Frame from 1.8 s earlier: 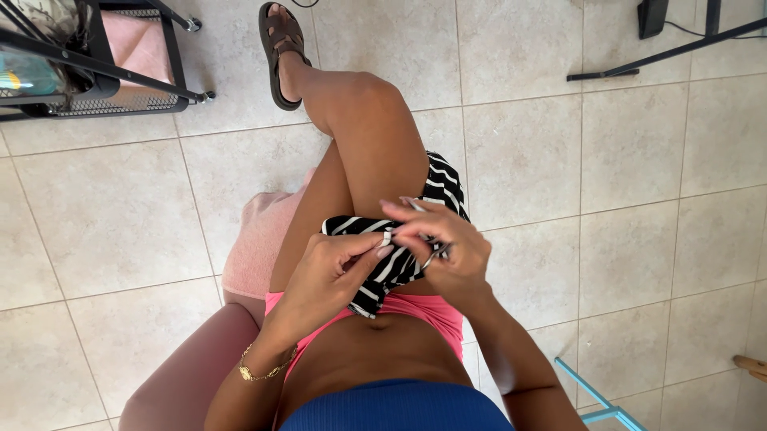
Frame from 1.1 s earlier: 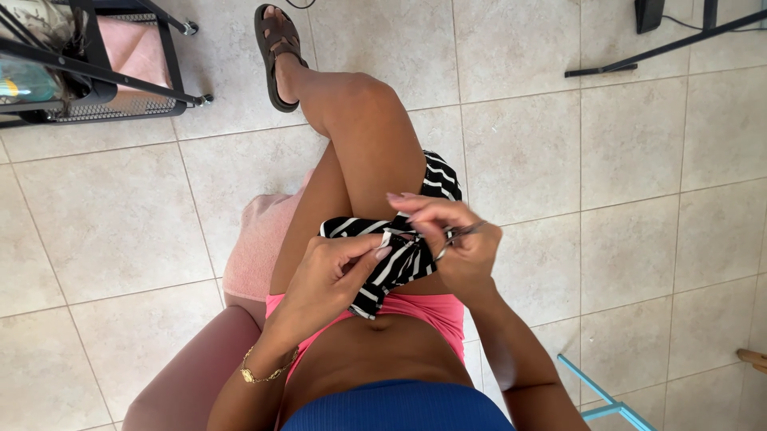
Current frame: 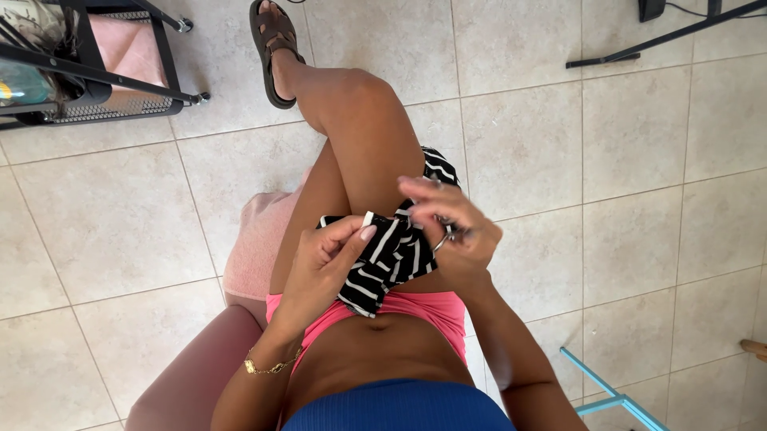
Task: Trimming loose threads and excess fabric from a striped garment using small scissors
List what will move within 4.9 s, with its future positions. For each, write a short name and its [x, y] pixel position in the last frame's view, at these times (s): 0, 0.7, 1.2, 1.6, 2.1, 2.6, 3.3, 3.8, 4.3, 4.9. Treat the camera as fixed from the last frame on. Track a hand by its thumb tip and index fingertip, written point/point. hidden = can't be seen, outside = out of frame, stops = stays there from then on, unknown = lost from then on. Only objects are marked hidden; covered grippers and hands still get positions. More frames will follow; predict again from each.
black and white striped garment: [393, 249] [389, 252] [388, 253] [390, 251] [398, 243] [390, 232] [399, 237] [386, 239] [399, 249] [413, 250]
small metal scissors: [446, 231] [431, 231] [429, 241] [449, 236] [509, 210] [411, 263] [551, 200] [427, 218] [454, 232] [500, 230]
left hand: [364, 233]/[385, 231] [366, 235]/[389, 225] [364, 234]/[391, 223] [356, 223]/[385, 227] [337, 208]/[359, 226] [345, 191]/[361, 205] [342, 190]/[359, 195] [330, 186]/[346, 194] [399, 224]/[391, 216] [418, 235]/[418, 203]
right hand: [401, 211]/[405, 212] [383, 216]/[386, 217] [381, 221]/[386, 221] [403, 216]/[409, 213] [470, 183]/[477, 191] [381, 245]/[391, 238] [527, 173]/[533, 174] [389, 221]/[399, 203] [423, 213]/[429, 210] [467, 207]/[466, 213]

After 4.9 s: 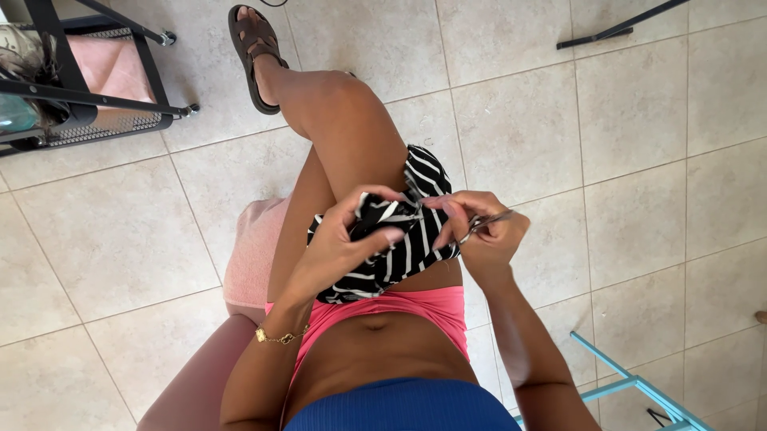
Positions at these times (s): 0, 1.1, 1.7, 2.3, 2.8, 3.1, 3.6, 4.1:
small metal scissors: [482, 223] [435, 255] [429, 256] [455, 247] [430, 254] [468, 218] [436, 235] [448, 221]
left hand: [399, 233]/[397, 201] [387, 228]/[377, 221] [381, 233]/[366, 225] [372, 235]/[365, 223] [369, 230]/[361, 221] [367, 231]/[361, 225] [358, 218]/[357, 201] [388, 244]/[387, 226]
right hand: [447, 202]/[447, 208] [396, 228]/[406, 215] [392, 227]/[397, 222] [409, 215]/[412, 216] [391, 226]/[395, 228] [441, 191]/[440, 195] [396, 242]/[396, 214] [406, 216]/[407, 206]

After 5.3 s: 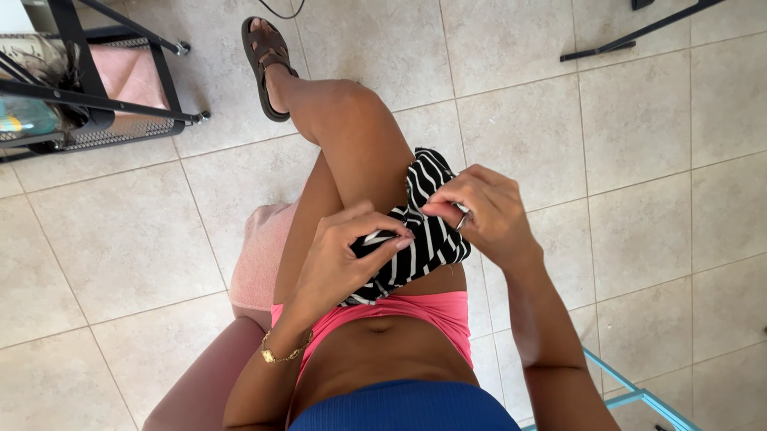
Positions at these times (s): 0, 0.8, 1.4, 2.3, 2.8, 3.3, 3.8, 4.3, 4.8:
black and white striped garment: [410, 247] [387, 249] [388, 250] [393, 236] [401, 222] [445, 266] [450, 257] [445, 264] [386, 237]
small metal scissors: [464, 219] [418, 231] [427, 230] [466, 191] [461, 154] [532, 243] [559, 250] [582, 262] [433, 207]
left hand: [408, 238]/[410, 232] [384, 207]/[390, 206] [390, 212]/[397, 220] [318, 178]/[326, 180] [373, 205]/[336, 173] [433, 290]/[434, 267] [420, 271]/[419, 254] [381, 283]/[372, 259] [358, 215]/[362, 217]
right hand: [424, 200]/[435, 201] [416, 273]/[434, 255] [431, 273]/[445, 263] [450, 213]/[442, 198] [443, 172]/[443, 140] [486, 242]/[493, 232] [511, 248]/[522, 238] [527, 267]/[541, 256] [406, 199]/[428, 198]

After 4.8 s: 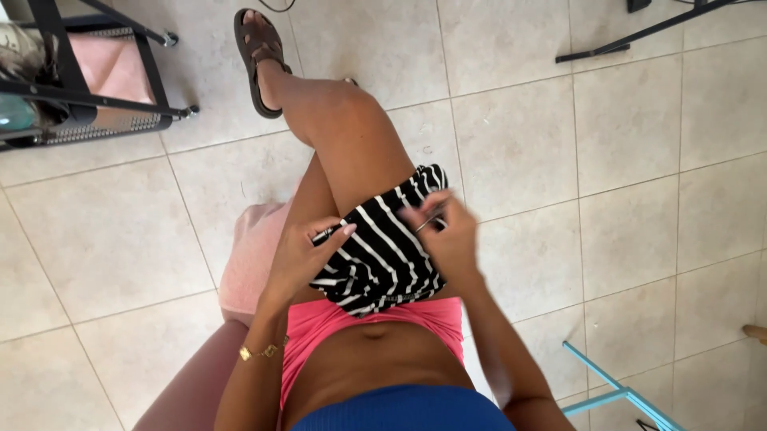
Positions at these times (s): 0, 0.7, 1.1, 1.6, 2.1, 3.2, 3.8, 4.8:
black and white striped garment: [383, 249] [394, 276] [386, 301] [380, 297] [382, 291] [377, 251] [365, 243] [371, 237]
small metal scissors: [431, 218] [478, 258] [489, 297] [443, 401] [476, 305] [445, 160] [376, 195] [419, 175]
left hand: [356, 226]/[359, 228] [390, 334]/[392, 343] [383, 384]/[391, 391] outside/[414, 411] [348, 323]/[349, 316] [329, 231]/[332, 227] [347, 197]/[354, 191] [338, 192]/[353, 186]
right hand: [404, 210]/[427, 209] [450, 295]/[439, 274] [454, 317]/[455, 304] outside/[396, 398] [425, 302]/[431, 284] [422, 152]/[431, 147] [357, 182]/[383, 184] [400, 156]/[411, 149]

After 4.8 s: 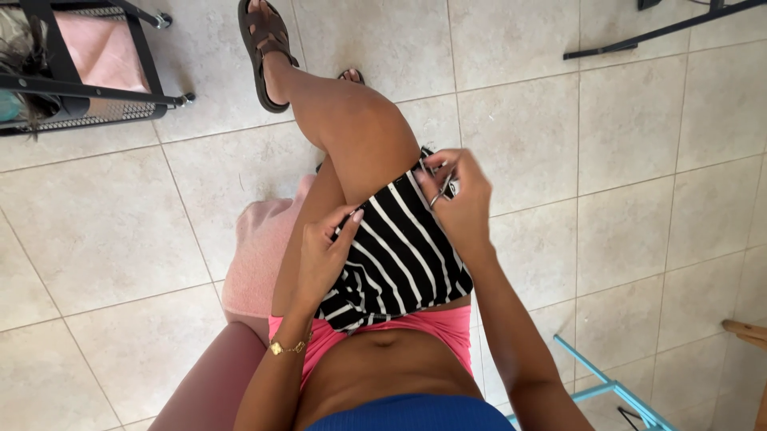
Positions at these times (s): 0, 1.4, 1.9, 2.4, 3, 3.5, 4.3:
small metal scissors: [441, 187] [458, 168] [450, 182] [444, 185] [418, 195] [409, 192] [458, 163]
left hand: [358, 206]/[373, 199] [361, 223]/[349, 224] [365, 213]/[373, 207] [355, 220]/[367, 211] [347, 222]/[359, 215] [352, 220]/[363, 211] [357, 219]/[344, 210]
right hand: [421, 166]/[433, 159] [430, 160]/[434, 160] [414, 176]/[420, 158] [411, 167]/[415, 164] [392, 179]/[392, 177] [386, 176]/[388, 179] [425, 153]/[436, 144]

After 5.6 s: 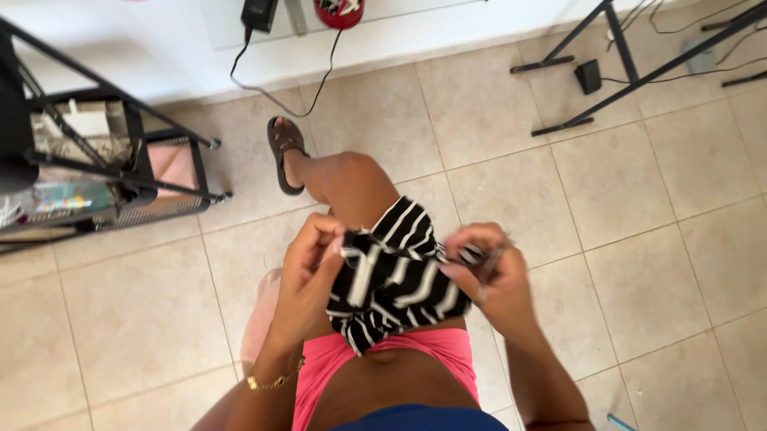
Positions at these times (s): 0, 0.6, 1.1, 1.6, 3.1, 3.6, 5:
black and white striped garment: [393, 278] [384, 263] [382, 252] [383, 247] [385, 252] [384, 260] [390, 254]
small metal scissors: [489, 266] [429, 214] [401, 189] [434, 168] [425, 194] [379, 217] [395, 193]
left hand: [341, 235]/[351, 239] [363, 203]/[368, 196] [361, 196]/[365, 197] [363, 195]/[367, 193] [374, 188]/[371, 185] [361, 187]/[362, 184] [366, 206]/[347, 197]
right hand: [441, 269]/[451, 244] [401, 209]/[410, 198] [378, 183]/[386, 189] [414, 161]/[414, 169] [402, 219]/[407, 178] [367, 227]/[362, 235] [378, 189]/[373, 180]

